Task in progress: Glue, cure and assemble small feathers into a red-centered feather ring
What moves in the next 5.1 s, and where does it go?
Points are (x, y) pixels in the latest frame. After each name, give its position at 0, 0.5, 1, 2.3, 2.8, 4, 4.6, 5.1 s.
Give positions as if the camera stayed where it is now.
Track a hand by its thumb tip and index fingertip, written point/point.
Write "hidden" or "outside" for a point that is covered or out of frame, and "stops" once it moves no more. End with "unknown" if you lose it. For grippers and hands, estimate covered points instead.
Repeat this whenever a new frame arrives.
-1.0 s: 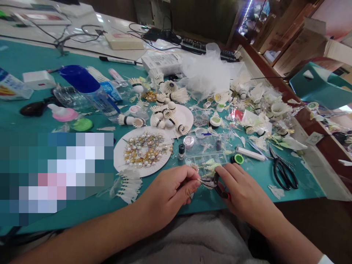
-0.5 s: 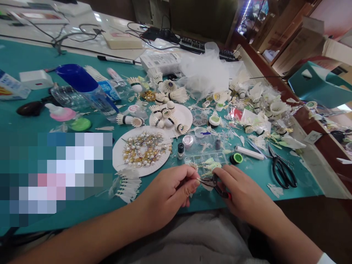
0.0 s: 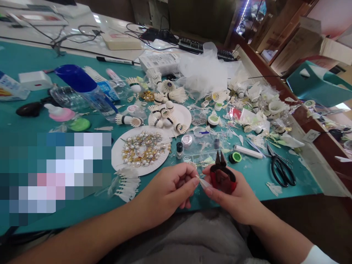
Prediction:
red-and-black handled pliers: (222, 172) (225, 175) (219, 183) (216, 183) (228, 178) (216, 181) stops
left hand: (200, 178)/(196, 186) (203, 186)/(195, 190) (198, 182)/(195, 189) (196, 179)/(193, 189) (200, 181)/(197, 190) (197, 179)/(195, 186) (197, 177)/(195, 185) (195, 179)/(193, 187)
right hand: (203, 190)/(201, 175) (207, 188)/(204, 172) (227, 185)/(214, 168) (228, 189)/(210, 174) (208, 191)/(205, 172) (227, 185)/(211, 170) (226, 187)/(209, 171) (224, 191)/(208, 174)

